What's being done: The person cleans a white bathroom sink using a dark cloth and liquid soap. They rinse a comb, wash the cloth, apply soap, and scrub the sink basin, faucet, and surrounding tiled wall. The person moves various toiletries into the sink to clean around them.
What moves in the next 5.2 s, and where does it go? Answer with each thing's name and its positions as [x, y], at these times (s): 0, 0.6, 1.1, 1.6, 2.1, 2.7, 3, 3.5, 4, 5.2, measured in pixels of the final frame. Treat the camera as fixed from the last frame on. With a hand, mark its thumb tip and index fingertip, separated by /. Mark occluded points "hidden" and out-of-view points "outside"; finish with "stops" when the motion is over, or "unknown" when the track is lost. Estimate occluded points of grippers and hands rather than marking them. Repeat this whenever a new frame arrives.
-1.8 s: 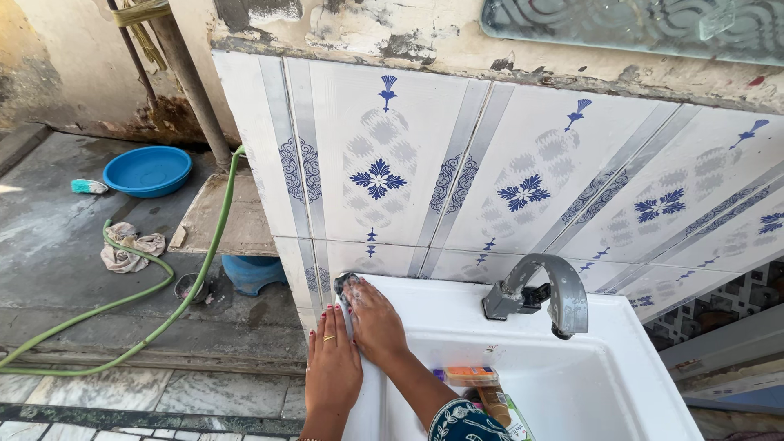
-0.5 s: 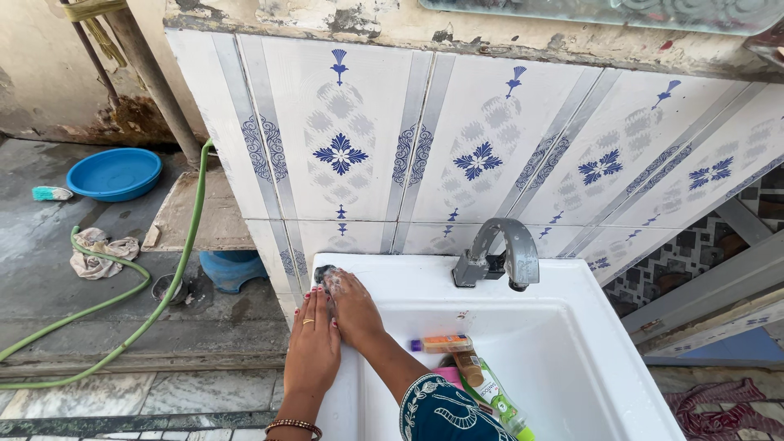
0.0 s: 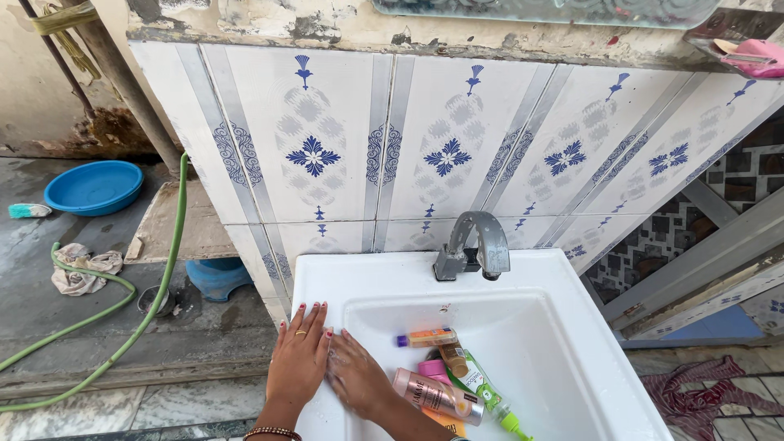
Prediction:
dark cleaning cloth: [356, 278] [405, 275] [416, 271] [418, 270] [460, 294] [463, 289] [478, 288] [503, 286] [526, 284] [389, 421]
left hand: [328, 333]/[322, 305] [340, 340]/[329, 303] [340, 337]/[328, 301] [342, 339]/[330, 303] [341, 341]/[329, 304] [374, 313]/[360, 282] [420, 300]/[415, 268] [445, 319]/[436, 276] [358, 344]/[343, 305] [338, 397]/[320, 360]
right hand: [331, 377]/[320, 356] [406, 294]/[410, 287] [408, 286]/[415, 274] [417, 292]/[421, 281] [465, 314]/[459, 285] [470, 310]/[464, 284] [460, 300]/[468, 289] [459, 320]/[458, 298] [517, 303]/[531, 276] outside/[372, 413]

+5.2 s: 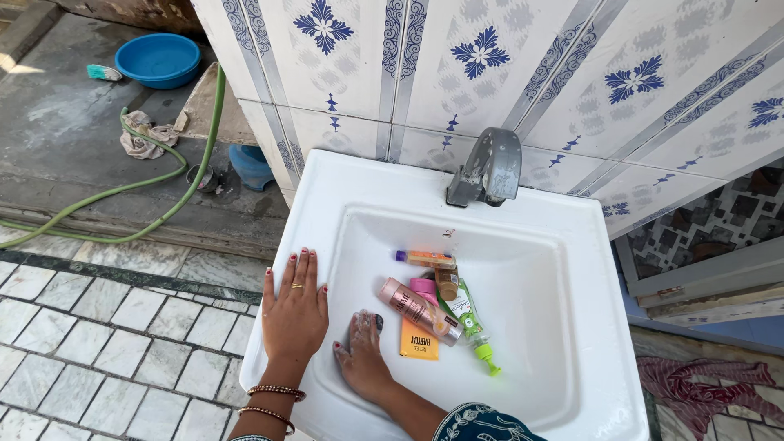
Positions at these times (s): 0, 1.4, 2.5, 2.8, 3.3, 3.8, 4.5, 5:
dark cleaning cloth: [370, 323] hidden [578, 247] [538, 265] [483, 290] [531, 276] [547, 263] [514, 286]
peach Lakme bottle: [420, 311] [420, 311] [420, 311] [421, 300] [414, 288] stops
green pump bottle: [469, 322] [469, 322] [469, 322] [461, 311] [466, 295] stops
yellow-orange tube: [419, 342] [419, 342] [419, 342] [432, 336] [429, 318] stops
golden brown tube: [446, 281] [446, 281] [446, 281] [457, 273] [465, 272] [443, 254] stops
left hand: [320, 286]/[309, 250] [323, 315]/[334, 285] [551, 371]/[526, 340] [477, 323]/[467, 310] [502, 317]/[497, 288] [527, 298]/[525, 268] [548, 286]/[545, 257] [513, 304]/[515, 278]
right hand: [336, 344]/[356, 313] [378, 429]/[384, 409] [573, 271]/[568, 243] [546, 373]/[534, 351] [592, 300]/[602, 269] [589, 300]/[599, 270] [591, 295]/[601, 267] [595, 295]/[602, 268]

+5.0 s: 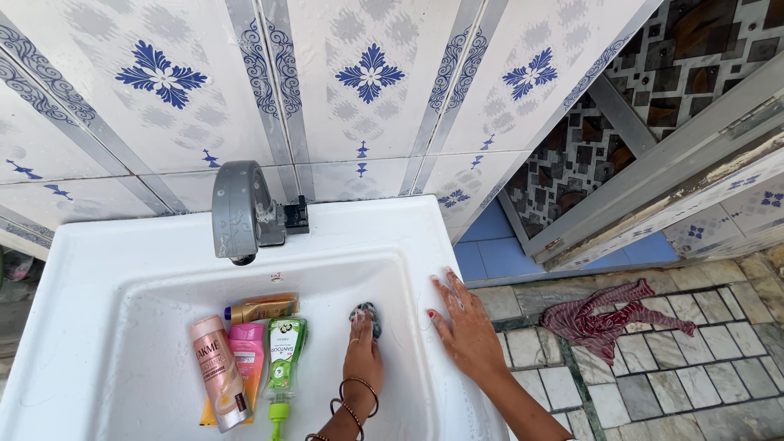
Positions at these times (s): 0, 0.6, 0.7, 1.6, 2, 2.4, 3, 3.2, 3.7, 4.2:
dark cleaning cloth: [368, 318] [437, 310] [454, 376] [463, 360] [328, 230] [381, 222] [433, 414] [405, 412] [330, 406] hidden
left hand: [371, 340]/[367, 308] [431, 339]/[451, 315] [442, 398]/[465, 381] [455, 387]/[475, 365] [338, 249]/[335, 226] [404, 243]/[395, 219] outside/[445, 428] outside [265, 266]/[226, 229] [279, 237]/[257, 200]
right hand: [431, 314]/[435, 278] [462, 294]/[462, 265] [473, 295]/[471, 264] [517, 310]/[507, 283] [495, 308]/[482, 287] [487, 303]/[472, 290] [409, 373]/[396, 343] outside [331, 407]/[322, 390] [287, 250]/[288, 214]

